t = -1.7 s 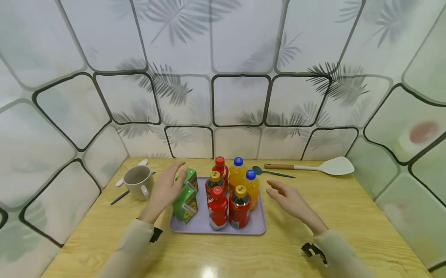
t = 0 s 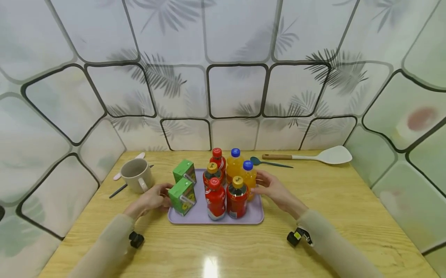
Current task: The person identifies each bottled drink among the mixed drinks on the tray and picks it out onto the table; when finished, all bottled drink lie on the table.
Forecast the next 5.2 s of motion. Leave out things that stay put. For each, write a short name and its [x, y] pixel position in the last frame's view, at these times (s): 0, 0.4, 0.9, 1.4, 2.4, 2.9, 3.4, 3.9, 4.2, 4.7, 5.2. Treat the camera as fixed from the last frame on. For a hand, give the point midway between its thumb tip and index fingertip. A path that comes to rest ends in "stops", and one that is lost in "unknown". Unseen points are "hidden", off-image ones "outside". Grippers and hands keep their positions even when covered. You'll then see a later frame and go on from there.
orange drink bottle with blue cap: [249, 181] [249, 181] [247, 182] [251, 182] [270, 172] [282, 172] [303, 172] [316, 170] [321, 170] [327, 169] [332, 168]
right hand: [251, 179] [248, 180] [246, 179] [246, 177] [269, 168] [282, 168] [303, 165] [317, 163] [322, 163] [328, 162] [334, 160]

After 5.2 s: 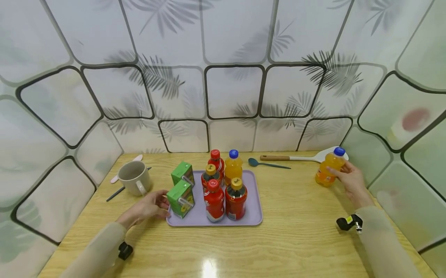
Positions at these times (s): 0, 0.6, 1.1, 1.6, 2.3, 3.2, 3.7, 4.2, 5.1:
iced tea bottle with red label and yellow cap: [236, 200] [236, 200] [236, 200] [236, 200] [236, 200] [236, 200] [236, 200] [235, 200] [245, 197]
right hand: [330, 160] [330, 161] [339, 158] [337, 159] [288, 166] [249, 184] [238, 189] [235, 191] [245, 187]

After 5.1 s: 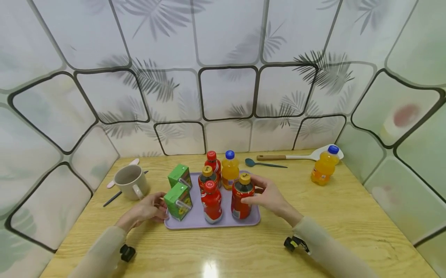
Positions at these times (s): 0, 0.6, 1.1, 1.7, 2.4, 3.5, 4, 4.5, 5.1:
iced tea bottle with red label and yellow cap: [242, 197] [261, 188] [279, 183] [298, 181] [315, 182] [335, 183] stops
right hand: [242, 187] [261, 177] [282, 170] [303, 168] [321, 170] [339, 170] [341, 170] stops

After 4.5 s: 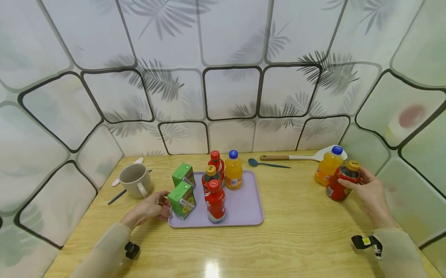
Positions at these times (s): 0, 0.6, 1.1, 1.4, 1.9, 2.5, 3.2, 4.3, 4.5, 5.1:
right hand: [345, 169] [347, 169] [356, 167] [348, 167] [322, 169] [288, 174] [263, 178] [243, 164] [240, 162] [233, 159]

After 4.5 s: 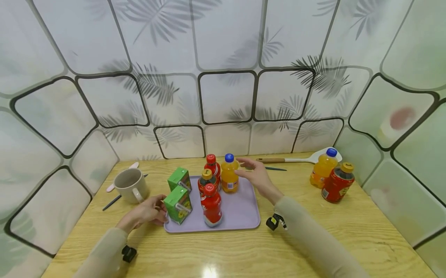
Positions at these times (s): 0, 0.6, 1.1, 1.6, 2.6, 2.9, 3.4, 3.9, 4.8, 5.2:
orange drink bottle with blue cap: [229, 174] [230, 174] [230, 174] [238, 176] [280, 177] [286, 176] [292, 176] [301, 175] [306, 172] [306, 171]
right hand: [236, 165] [229, 163] [229, 164] [236, 165] [283, 164] [289, 164] [296, 163] [305, 162] [310, 161] [310, 160]

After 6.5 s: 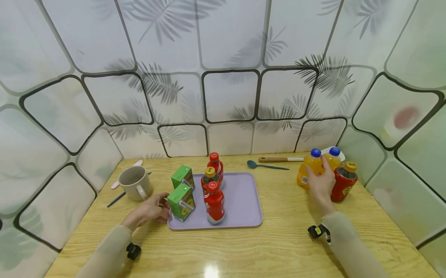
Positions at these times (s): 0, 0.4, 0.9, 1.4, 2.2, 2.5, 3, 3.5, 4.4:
red bottle with red cap: [214, 204] [214, 204] [214, 204] [214, 204] [214, 204] [214, 204] [214, 203] [216, 204] [245, 185]
right hand: [316, 159] [312, 162] [282, 173] [252, 190] [224, 197] [216, 194] [212, 195] [213, 196] [244, 178]

